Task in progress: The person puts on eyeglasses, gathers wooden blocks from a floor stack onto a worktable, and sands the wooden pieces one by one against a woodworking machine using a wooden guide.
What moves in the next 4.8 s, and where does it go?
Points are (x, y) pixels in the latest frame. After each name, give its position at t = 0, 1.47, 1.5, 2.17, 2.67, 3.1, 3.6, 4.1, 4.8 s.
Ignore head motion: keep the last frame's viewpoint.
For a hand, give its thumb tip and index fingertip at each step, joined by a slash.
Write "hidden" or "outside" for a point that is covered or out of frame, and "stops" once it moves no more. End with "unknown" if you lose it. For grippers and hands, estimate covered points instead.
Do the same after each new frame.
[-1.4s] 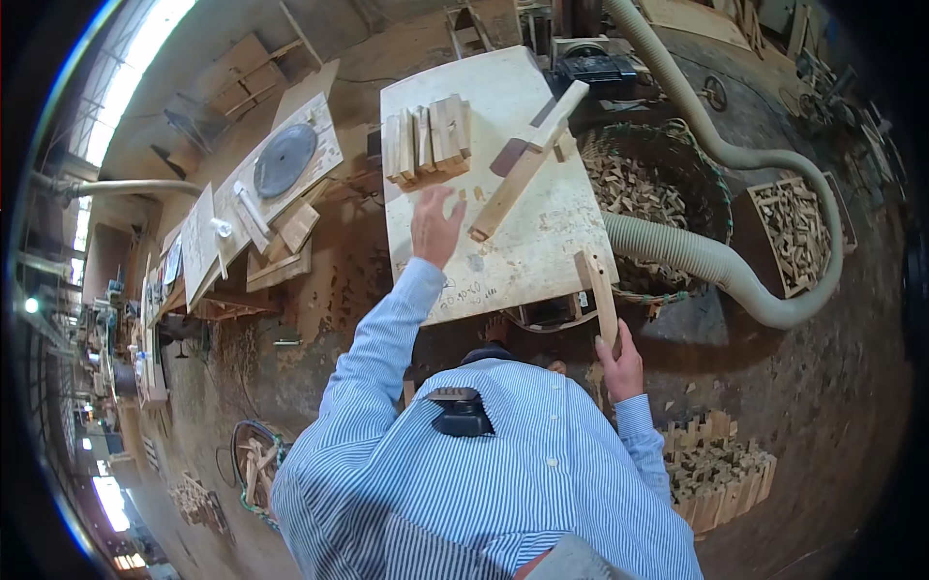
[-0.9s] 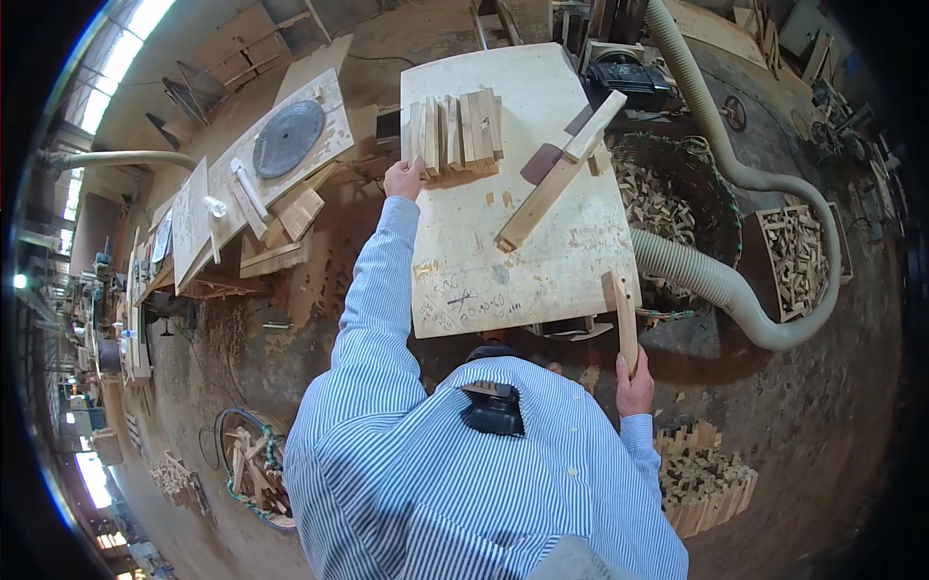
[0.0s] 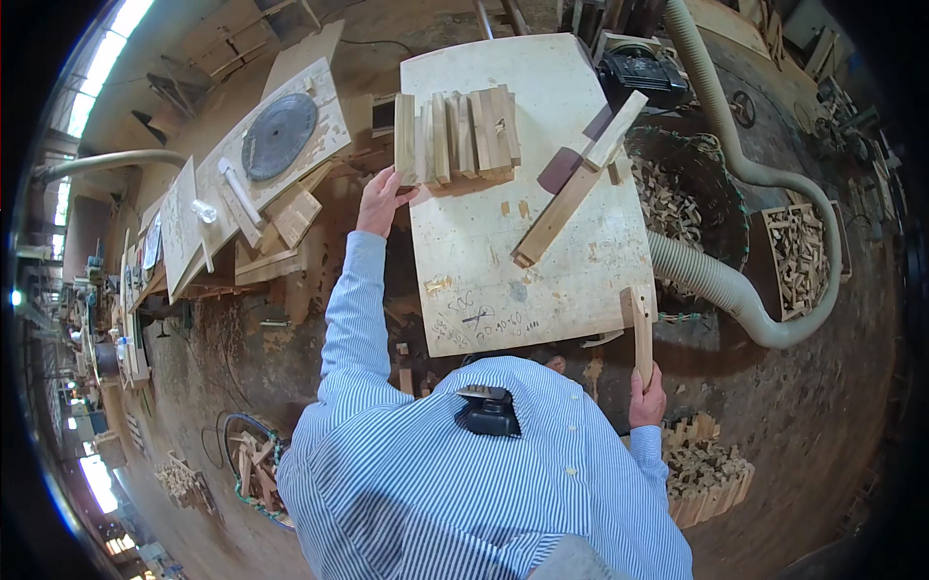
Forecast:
short wooden block: (405, 139) (598, 122) (599, 122) (600, 105) (600, 108) (585, 116) (570, 124) (583, 134) (603, 151)
sliding plywood machine table with wooden handle and guide: (523, 203) (540, 196) (541, 196) (550, 179) (547, 190) (548, 195) (595, 295) (593, 287) (546, 231)
left hand: (401, 170)/(413, 162) (582, 138)/(575, 127) (582, 138)/(574, 127) (579, 122)/(573, 107) (588, 120)/(580, 104) (565, 115)/(558, 109) (568, 125)/(561, 119) (577, 174)/(570, 155) (580, 164)/(571, 160)
right hand: (638, 373)/(650, 360) (634, 372)/(644, 364) (633, 372)/(644, 365) (632, 355)/(640, 354) (631, 358)/(639, 355) (626, 353)/(634, 352) (628, 381)/(632, 381) (626, 398)/(632, 393) (632, 398)/(638, 398)

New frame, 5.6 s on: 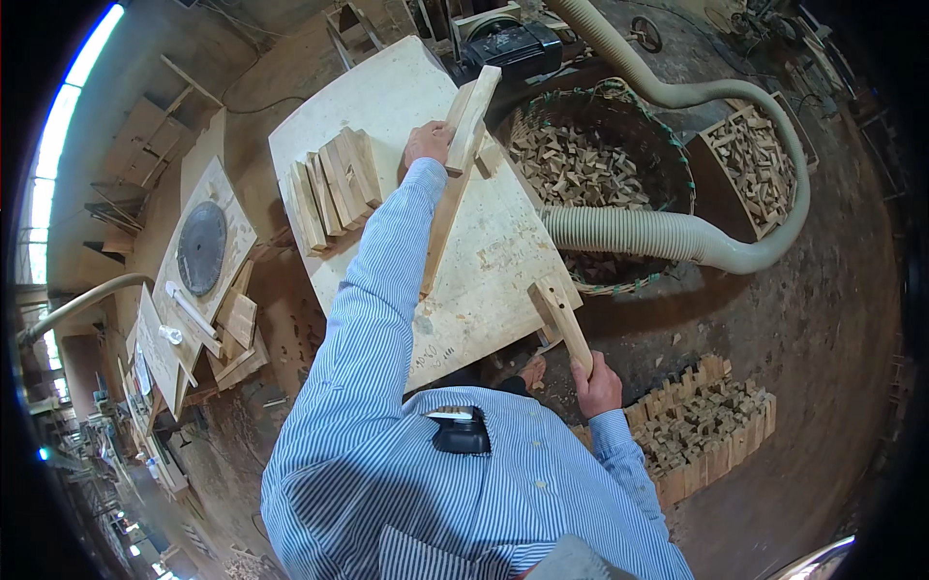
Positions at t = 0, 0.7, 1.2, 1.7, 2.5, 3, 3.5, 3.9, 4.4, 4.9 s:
short wooden block: (457, 112) (433, 77) (433, 77) (446, 94) (463, 113) (455, 105) (437, 76) (430, 72) (442, 88) (453, 113)
sliding plywood machine table with wooden handle and guide: (425, 215) (341, 122) (330, 131) (355, 189) (405, 232) (398, 186) (352, 114) (334, 104) (358, 147) (395, 214)
left hand: (450, 128)/(439, 124) (430, 89)/(423, 89) (432, 88)/(427, 88) (443, 112)/(437, 100) (456, 127)/(448, 127) (450, 116)/(444, 119) (432, 86)/(427, 89) (429, 78)/(422, 81) (440, 94)/(434, 95) (442, 118)/(433, 116)
right hand: (576, 362)/(589, 358) (551, 296)/(564, 295) (552, 293)/(566, 296) (568, 333)/(580, 333) (580, 368)/(592, 364) (573, 357)/(586, 353) (554, 307)/(566, 303) (546, 289)/(560, 289) (562, 324)/(575, 323) (579, 360)/(589, 357)

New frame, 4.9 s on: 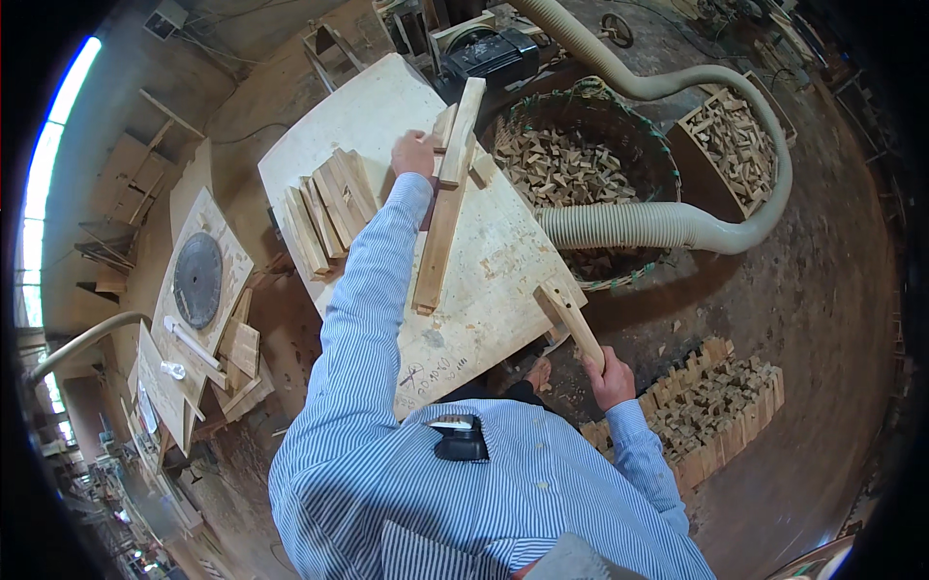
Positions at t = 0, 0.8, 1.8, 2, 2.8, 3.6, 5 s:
short wooden block: (443, 128) (449, 119) (418, 85) (421, 86) (439, 136) (525, 163) (490, 165)
sliding plywood machine table with wooden handle and guide: (418, 235) (421, 213) (338, 125) (334, 131) (404, 252) (404, 252) (427, 227)
left hand: (432, 133)/(423, 132) (445, 127)/(442, 131) (420, 87)/(415, 92) (422, 89)/(417, 94) (438, 144)/(430, 140) (500, 227)/(484, 206) (499, 199)/(481, 168)
right hand: (589, 358)/(599, 354) (589, 362)/(599, 358) (553, 294)/(566, 292) (558, 299)/(570, 298) (582, 332)/(597, 308) (528, 157)/(532, 145) (592, 375)/(601, 359)

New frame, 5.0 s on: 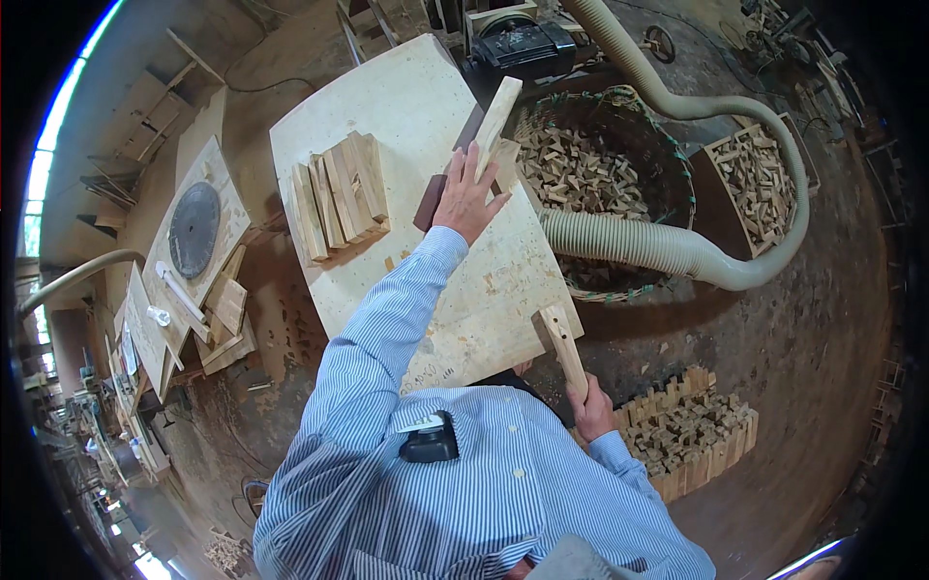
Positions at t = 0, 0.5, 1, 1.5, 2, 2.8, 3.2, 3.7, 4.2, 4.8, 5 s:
short wooden block: (504, 159) (477, 109) (454, 70) (449, 60) (462, 83) (464, 89) (463, 81) (476, 105) (493, 140) (631, 282) (621, 373)
sliding plywood machine table with wooden handle and guide: (425, 217) (386, 171) (340, 106) (330, 102) (346, 129) (374, 145) (356, 134) (367, 170) stops
left hand: (507, 195)/(494, 161) (480, 138)/(468, 111) (459, 94)/(448, 72) (453, 81)/(443, 60) (466, 106)/(454, 83) (469, 114)/(457, 89) (466, 106)/(454, 82) (482, 135)/(469, 107) (495, 167)/(482, 136) stops
right hand: (570, 388)/(582, 373) (551, 323)/(560, 318) (528, 258)/(540, 260) (522, 235)/(535, 241) (536, 274)/(547, 278) (540, 286)/(550, 288) (537, 275)/(548, 280) (581, 245)/(584, 239) (503, 119)/(505, 128) (631, 281)/(630, 283) (625, 365)/(626, 364)

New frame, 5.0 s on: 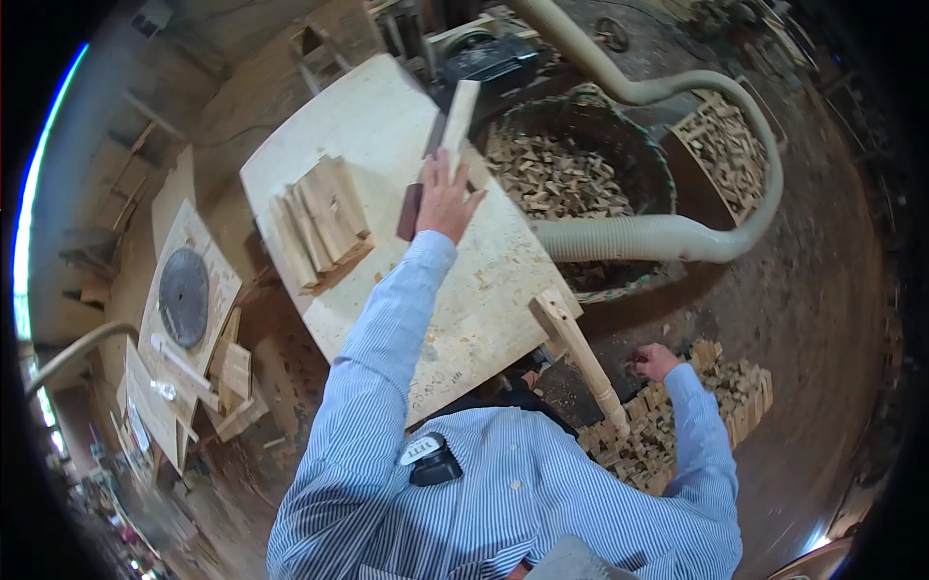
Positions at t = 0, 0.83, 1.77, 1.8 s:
sliding plywood machine table with wooden handle and guide: (406, 232) (379, 196) (349, 155) (349, 155)
left hand: (483, 191)/(464, 163) (449, 146)/(433, 121) (420, 105)/(405, 85) (421, 106)/(406, 86)
right hand: (638, 358)/(638, 356) (567, 336)/(577, 331) (534, 276)/(548, 279) (534, 277)/(550, 281)

